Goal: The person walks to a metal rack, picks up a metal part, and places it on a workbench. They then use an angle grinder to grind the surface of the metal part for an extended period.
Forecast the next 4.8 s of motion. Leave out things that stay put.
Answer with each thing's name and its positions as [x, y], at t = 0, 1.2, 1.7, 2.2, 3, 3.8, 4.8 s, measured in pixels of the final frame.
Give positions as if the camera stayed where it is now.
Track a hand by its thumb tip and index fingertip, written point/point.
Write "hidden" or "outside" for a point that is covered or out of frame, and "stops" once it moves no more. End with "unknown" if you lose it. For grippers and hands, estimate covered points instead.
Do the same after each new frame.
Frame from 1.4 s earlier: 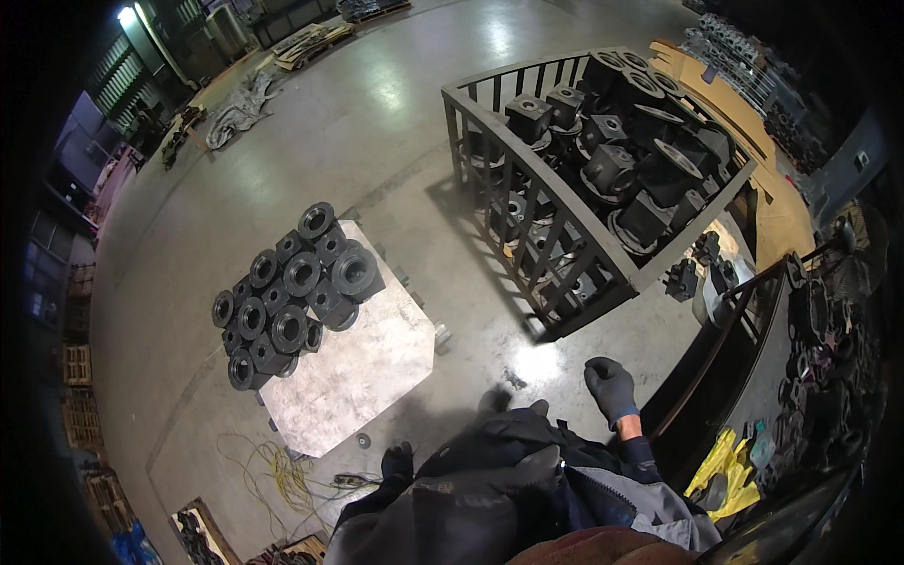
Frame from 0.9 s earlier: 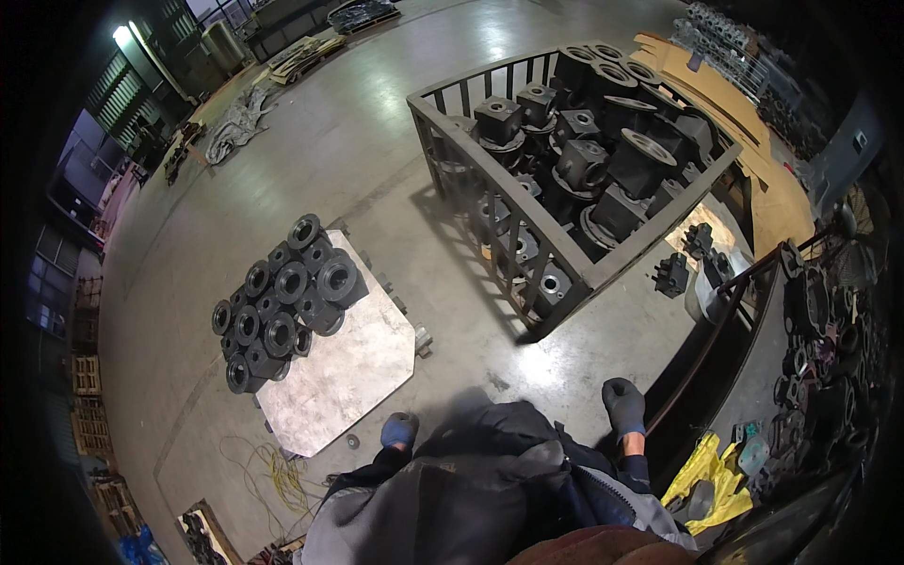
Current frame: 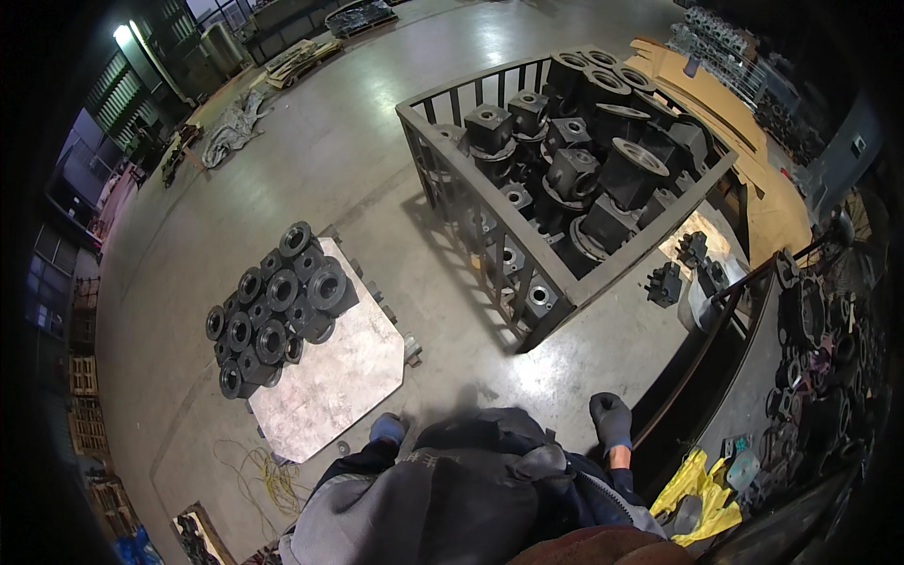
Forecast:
left hand: [404, 419]/[397, 422] [411, 369]/[407, 371] [411, 366]/[407, 366] [420, 368]/[410, 366] [475, 406]/[469, 397] [555, 366]/[551, 362] [409, 430]/[404, 424]
right hand: [594, 401]/[598, 398] [582, 428]/[574, 445] [574, 438]/[567, 451] [570, 467]/[572, 466] outside outside outside

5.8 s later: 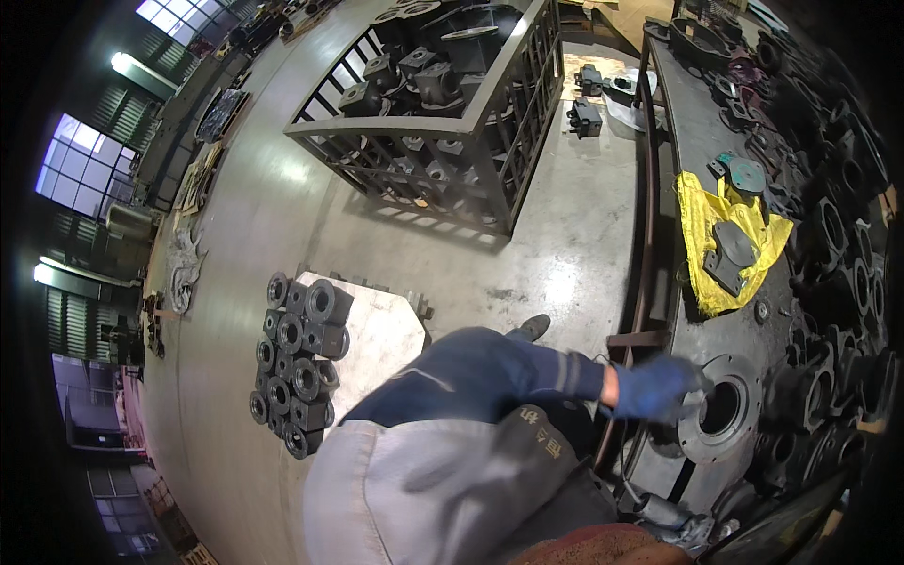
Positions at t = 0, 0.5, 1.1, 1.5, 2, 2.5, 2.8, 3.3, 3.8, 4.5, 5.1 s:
gray angle grinder with red cup brush: [671, 517] [706, 512] [699, 504] [698, 508] [693, 503] [665, 483] [671, 475] [672, 465] [684, 436] [699, 418] [708, 413]
left hand: [688, 408]/[703, 387] [651, 525]/[663, 503] [647, 518]/[647, 512] [637, 526]/[655, 519] [629, 533]/[629, 530] [605, 530]/[624, 522] [618, 522]/[636, 515] [622, 513]/[639, 511] [624, 485]/[639, 484] [640, 468]/[649, 466] [654, 463]/[660, 465]
right hand: [698, 449]/[697, 454] [714, 470]/[708, 460] [722, 497]/[715, 475] [702, 531]/[699, 499] [685, 497]/[687, 484] [653, 472]/[665, 481] [654, 465]/[664, 470] [653, 460]/[661, 470] [664, 431]/[669, 445] [679, 416]/[680, 427] [686, 412]/[690, 423]

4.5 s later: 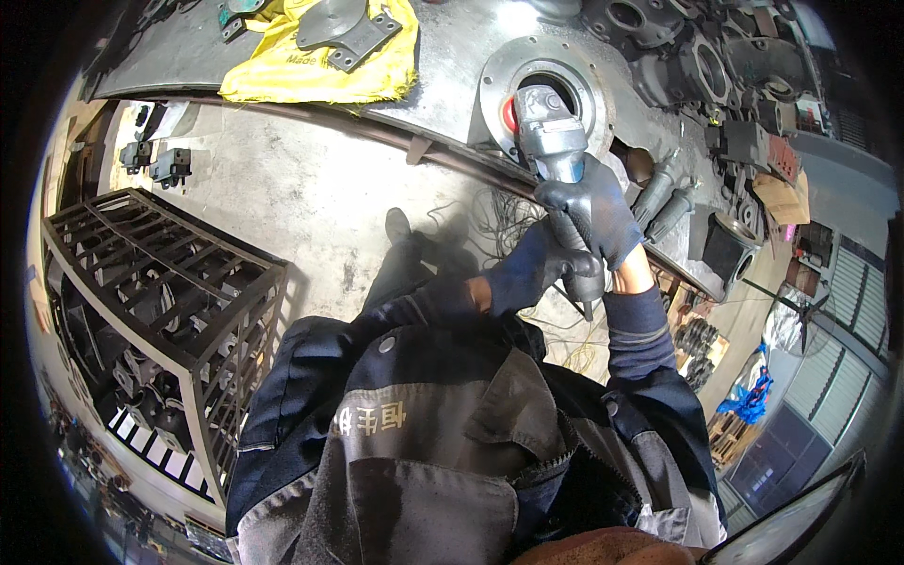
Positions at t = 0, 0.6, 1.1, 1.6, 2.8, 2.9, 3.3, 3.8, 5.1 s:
gray angle grinder with red cup brush: [564, 181] [562, 163] [580, 118] [566, 152] [570, 103] [562, 111] [554, 155] [561, 218] [561, 234]
left hand: [595, 270]/[594, 249] [595, 248]/[598, 229] [614, 193]/[618, 175] [595, 235]/[598, 216] [611, 171]/[611, 162] [604, 181]/[604, 168] [592, 235]/[596, 210] [579, 307]/[586, 278] [563, 321]/[568, 300]
right hand: [545, 191]/[557, 179] [542, 178]/[555, 160] [563, 123]/[568, 112] [547, 162]/[560, 144] [552, 107]/[555, 94] [545, 117]/[546, 99] [533, 165]/[552, 141] [537, 230]/[557, 208] [547, 246]/[563, 223]

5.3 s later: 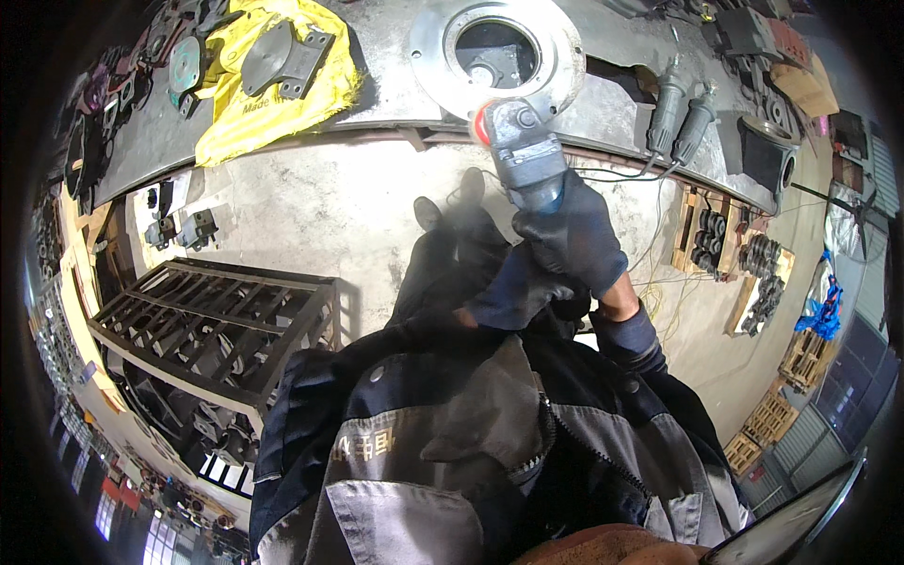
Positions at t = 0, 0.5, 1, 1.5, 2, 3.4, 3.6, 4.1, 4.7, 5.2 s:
gray angle grinder with red cup brush: [542, 196] [602, 205] [589, 180] [605, 168] [596, 181] [615, 150] [604, 161] [579, 188] [616, 130] [618, 116]
left hand: [583, 286]/[583, 263] [610, 289]/[614, 272] [603, 280]/[609, 253] [614, 270]/[617, 253] [607, 272]/[613, 259] [631, 246]/[634, 233] [620, 260]/[621, 247] [593, 281]/[600, 257] [642, 218]/[643, 201] [640, 210]/[644, 194]
right hand: [525, 220]/[539, 185] [581, 214]/[595, 196] [574, 201]/[583, 174] [585, 183]/[594, 164] [573, 206]/[579, 184] [599, 159]/[610, 144] [583, 173]/[596, 153] [557, 210]/[577, 180] [595, 143]/[606, 128] [602, 122]/[603, 108]

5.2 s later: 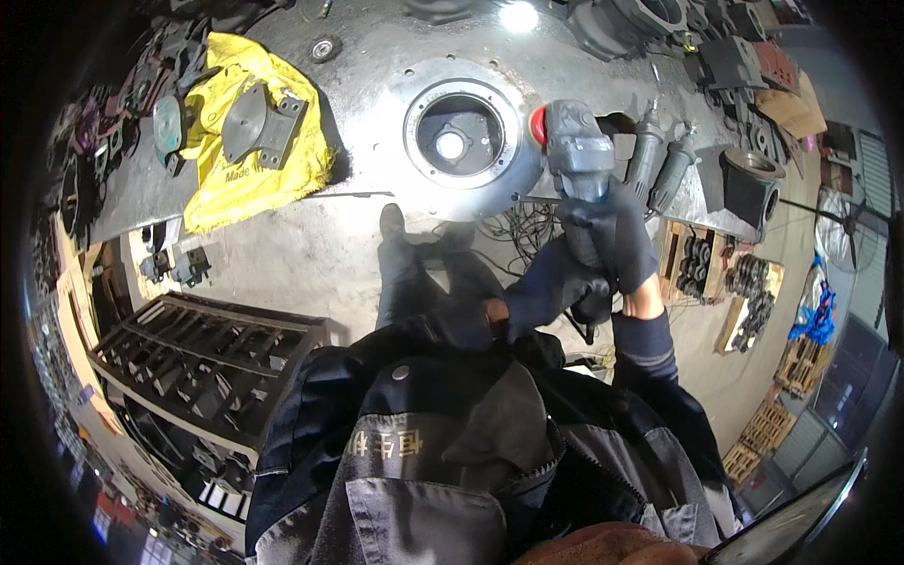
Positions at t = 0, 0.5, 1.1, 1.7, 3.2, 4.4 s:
gray angle grinder with red cup brush: [583, 194] [569, 231] [552, 166] [543, 150] [471, 130] [515, 109]
left hand: [602, 289]/[608, 270] [561, 327]/[574, 299] [549, 261]/[563, 243] [546, 230]/[558, 220] [516, 222]/[516, 197] [561, 195]/[563, 171]
right hand: [566, 204]/[569, 185] [545, 235]/[554, 226] [539, 169]/[542, 152] [530, 155]/[534, 145] [447, 144]/[456, 124] [497, 125]/[502, 110]

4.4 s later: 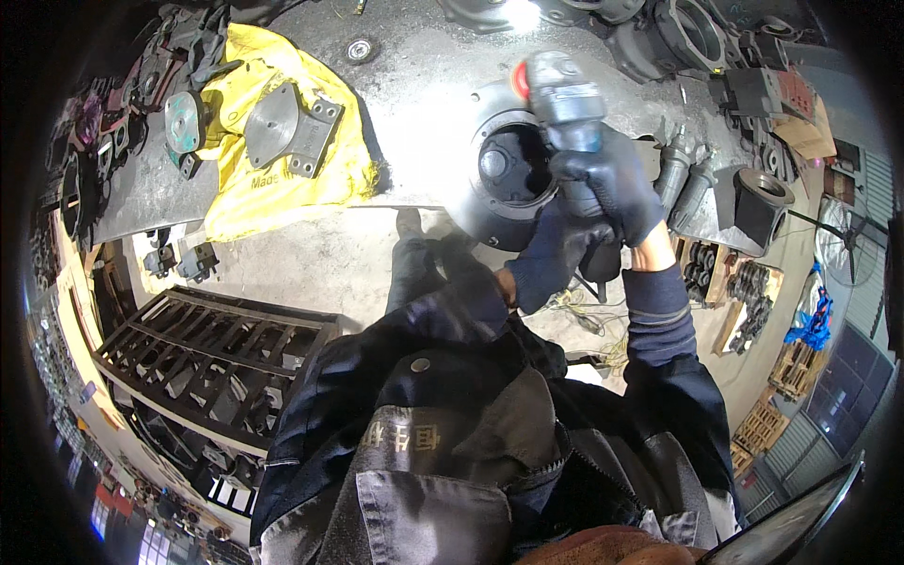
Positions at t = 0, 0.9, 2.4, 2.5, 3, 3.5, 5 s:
gray angle grinder with red cup brush: [576, 147] [585, 162] [533, 229] [535, 235] [533, 278] [521, 246] [563, 293]
left hand: [613, 235]/[615, 211] [614, 243]/[616, 223] [562, 302]/[574, 291] [570, 308]/[577, 289] [554, 354]/[560, 343] [550, 322]/[553, 305] [561, 369]/[566, 367]
right hand: [559, 162]/[560, 144] [568, 173]/[566, 155] [518, 263]/[529, 228] [520, 273]/[530, 238] [513, 312]/[524, 293] [495, 268]/[510, 246] [538, 316]/[549, 295]

